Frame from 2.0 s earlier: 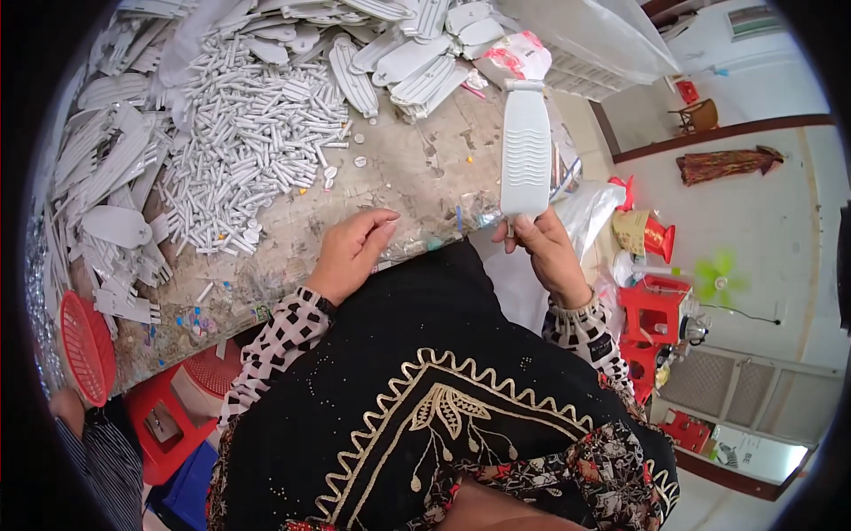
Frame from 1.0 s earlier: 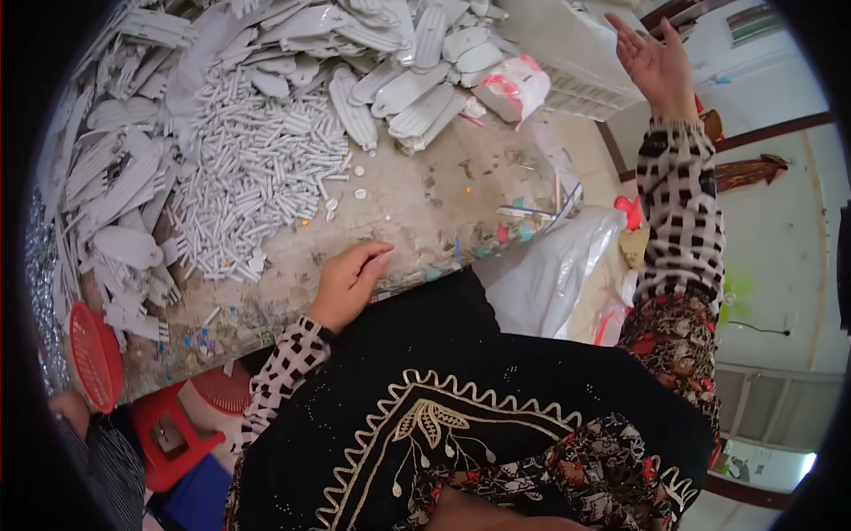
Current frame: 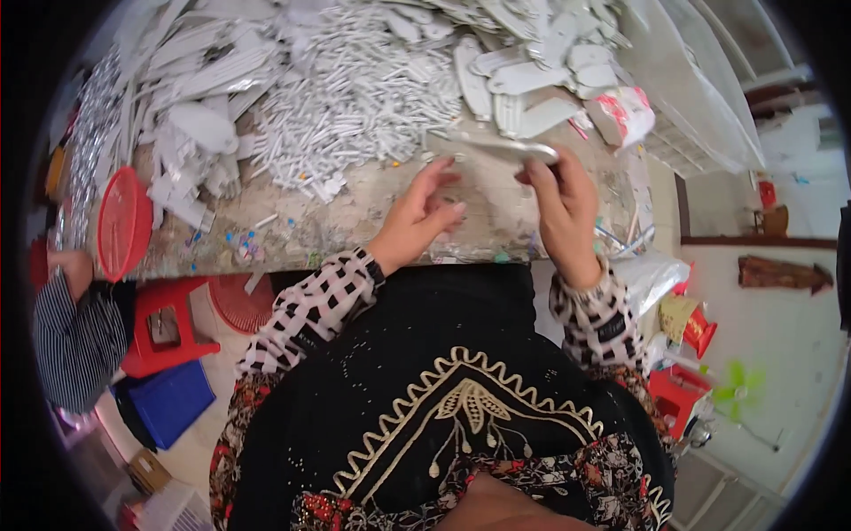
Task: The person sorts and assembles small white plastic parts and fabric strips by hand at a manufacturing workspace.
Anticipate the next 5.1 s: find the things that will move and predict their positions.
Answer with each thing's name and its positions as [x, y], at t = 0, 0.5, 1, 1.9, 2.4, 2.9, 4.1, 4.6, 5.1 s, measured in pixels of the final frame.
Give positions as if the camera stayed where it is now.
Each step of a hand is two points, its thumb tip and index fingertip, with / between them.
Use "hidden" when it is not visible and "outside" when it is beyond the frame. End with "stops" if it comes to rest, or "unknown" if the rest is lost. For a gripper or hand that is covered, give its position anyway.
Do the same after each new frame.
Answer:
white curved plate with wavy ridges: [495, 146] [423, 184] [404, 226] [461, 202] stops
white oval plastic plate: [203, 126] [203, 126] [203, 126] [203, 126] [203, 126] [203, 126] [203, 126] [239, 147] [228, 140]
small white plastic pin: [266, 220] [266, 220] [266, 220] [358, 181] [276, 151] hidden hidden hidden hidden
left hand: [457, 204]/[450, 163] [369, 175]/[367, 164] [385, 202]/[384, 196] [351, 183]/[350, 182] [282, 159]/[281, 147] [203, 137]/[229, 109] [189, 107]/[176, 98] [218, 141]/[241, 113] [211, 146]/[215, 133]
right hand: [526, 169]/[524, 153] [491, 202]/[482, 183] [423, 256]/[418, 217] [473, 201]/[459, 181] [480, 206]/[464, 187] [475, 212]/[460, 191] stops

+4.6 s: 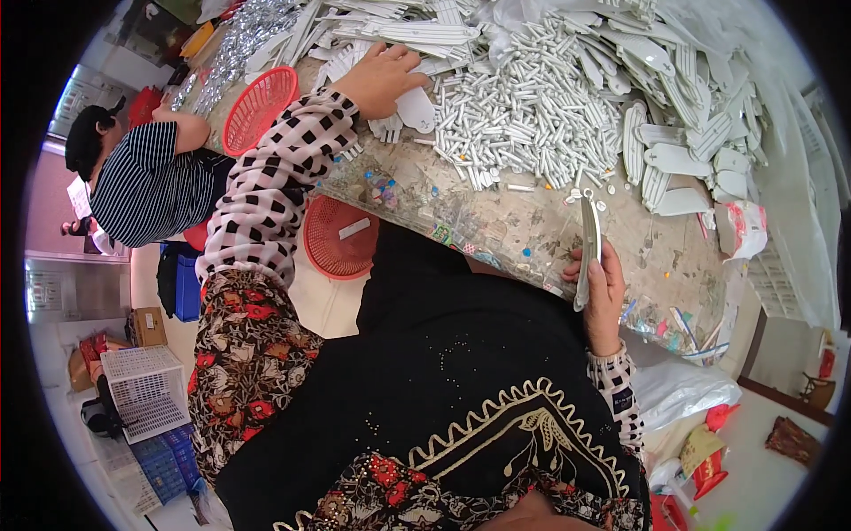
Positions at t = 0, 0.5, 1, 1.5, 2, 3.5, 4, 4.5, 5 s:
white oval plastic plate: [414, 105] [409, 95] [413, 17] [455, 35] [451, 37] hidden hidden hidden hidden
small white plastic pin: hidden [416, 155] [416, 155] hidden hidden hidden [423, 157] [503, 104] hidden
left hand: [390, 92]/[421, 79] [383, 93]/[392, 83] [393, 34]/[406, 10] [412, 45]/[429, 25] [401, 50]/[412, 34] [421, 158]/[427, 144] [407, 155]/[417, 145] [499, 112]/[506, 100] [385, 117]/[384, 108]

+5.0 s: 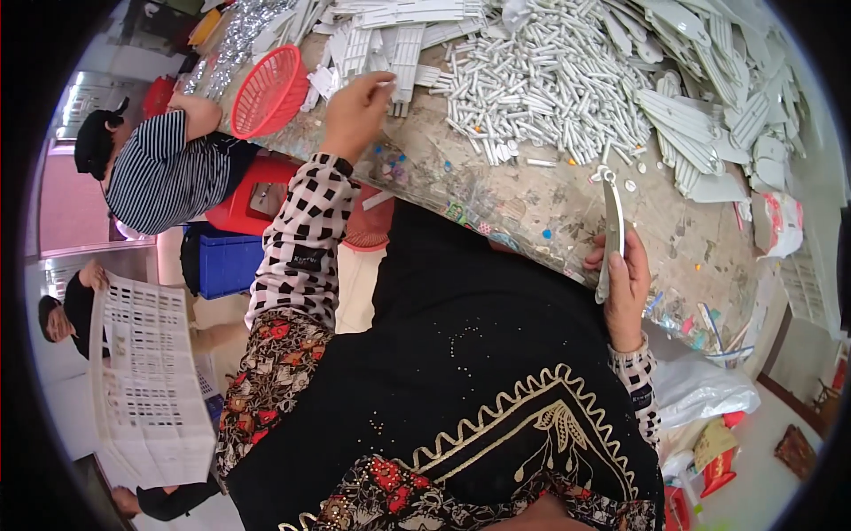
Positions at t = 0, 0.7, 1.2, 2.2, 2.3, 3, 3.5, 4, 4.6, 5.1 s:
white curved plate with wavy ridges: [612, 235] [611, 234] [610, 233] [545, 264] [553, 263] [589, 236] [596, 209] [613, 236] [596, 213] [587, 228]
white ribbed pronged plastic base: [425, 13] [425, 11] [437, 42] [488, 232] [495, 230] [505, 166] [546, 200] [554, 204] [552, 219] [554, 229]
left hand: [391, 89]/[389, 79] [386, 29]/outside [400, 65]/[396, 33] [463, 240]/[495, 189] [468, 239]/[500, 185] [504, 113]/[540, 108] [545, 128]/[585, 120] [564, 141]/[574, 128] [560, 142]/[603, 143] [565, 181]/[600, 153]
right hand: [612, 254]/[615, 224] [608, 251]/[613, 221] [606, 252]/[617, 220] [556, 292]/[540, 246] [564, 290]/[547, 244] [594, 241]/[581, 215] [583, 249]/[601, 186] [599, 272]/[619, 202] [576, 261]/[602, 205] [562, 270]/[587, 217]

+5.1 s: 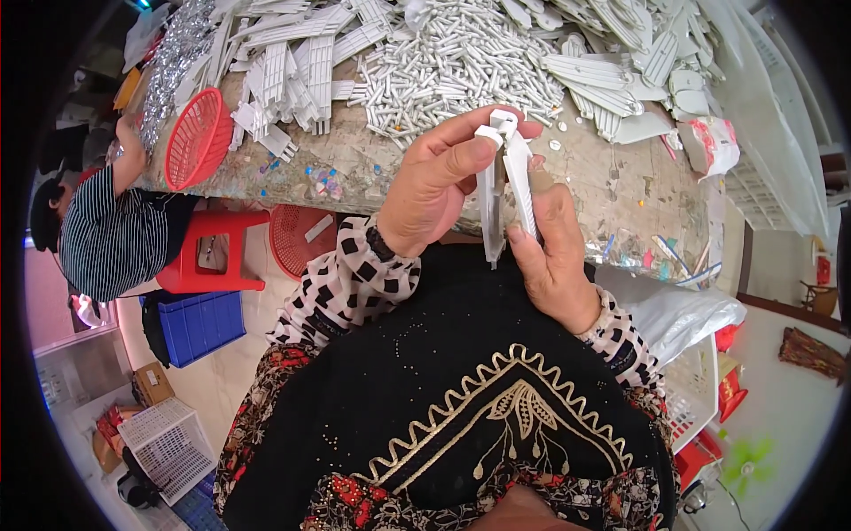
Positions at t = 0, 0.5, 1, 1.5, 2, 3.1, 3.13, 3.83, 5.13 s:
white curved plate with wavy ridges: [520, 183] [505, 189] [474, 161] [455, 232] [476, 246] [433, 186] [425, 179] [383, 244] [410, 246]
white ribbed pronged plastic base: [489, 194] [478, 206] [447, 153] [456, 205] [470, 231] [425, 173] [417, 167] [387, 267] [401, 237]
left hand: [486, 140]/[516, 112] [470, 155]/[494, 116] [465, 146]/[473, 102] [473, 224]/[467, 128] [479, 265]/[480, 230] [443, 215]/[440, 193] [434, 207]/[431, 183] [376, 207]/[385, 174] [415, 270]/[412, 245]
right hand: [507, 232]/[518, 175] [512, 237]/[509, 177] [469, 217]/[476, 149] [484, 212]/[478, 186] [497, 235]/[497, 222] [454, 183]/[452, 160] [446, 178]/[442, 152] [363, 223]/[318, 188] [421, 236]/[416, 223]

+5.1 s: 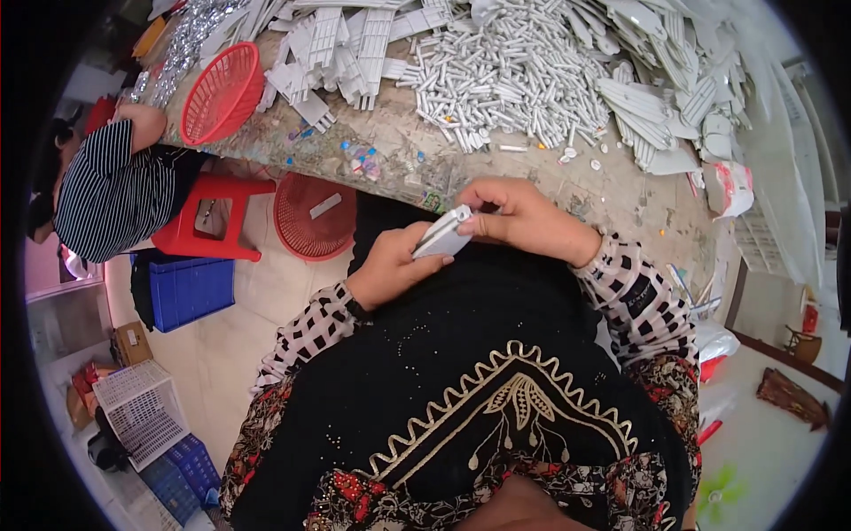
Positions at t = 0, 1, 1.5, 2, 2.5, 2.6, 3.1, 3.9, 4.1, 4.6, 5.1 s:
white curved plate with wavy ridges: [445, 239] [466, 176] [466, 176] [466, 175] [471, 177] [476, 180] [468, 189] [475, 180] [477, 184] [477, 185] [464, 194]
white ribbed pronged plastic base: [437, 228] [464, 165] [463, 166] [463, 167] [468, 168] [473, 171] [466, 181] [473, 172] [474, 176] [474, 177] [462, 186]
small white round cap: hidden [514, 112] [493, 152] hidden hidden hidden hidden hidden hidden hidden hidden
left hand: [446, 264]/[444, 238] [446, 193]/[435, 180] unknown
right hand: [463, 231]/[457, 217] [509, 118]/[512, 105] [502, 151]/[498, 144] [496, 169]/[490, 162] [455, 134]/[469, 125] [442, 119]/[455, 122] [441, 132]/[453, 136] [497, 138]/[500, 145] [506, 172]/[510, 165] [496, 141]/[501, 154] [425, 134]/[444, 139]

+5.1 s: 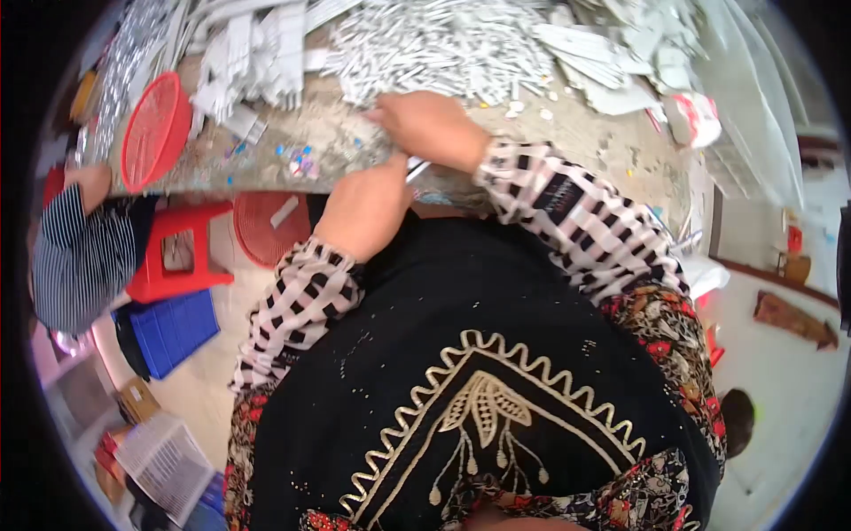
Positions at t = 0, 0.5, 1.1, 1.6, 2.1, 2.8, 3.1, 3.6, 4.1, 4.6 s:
white curved plate with wavy ridges: [418, 170] [440, 130] [730, 209] [800, 229] [702, 181] [553, 174] [536, 176] [521, 161] [516, 164] [515, 181]
white ribbed pronged plastic base: [414, 162] [446, 207] hidden hidden hidden [546, 188] [528, 188] [535, 177] [542, 166] [533, 165]
left hand: [406, 193]/[397, 169] [452, 111]/[453, 103] [504, 154]/[511, 141] [501, 167]/[506, 152] [502, 165]/[507, 157] [505, 90]/[558, 91] [476, 109]/[546, 91] [459, 94]/[528, 73] [455, 104]/[526, 87] [452, 105]/[521, 92]
right hand: [367, 116]/[388, 118] [454, 180]/[444, 179] [708, 237]/[714, 232] [766, 253]/[766, 249] [691, 224]/[684, 206] [580, 230]/[546, 217] [557, 239]/[528, 215] [538, 228]/[518, 202] [528, 236]/[525, 203] [534, 235]/[547, 194]

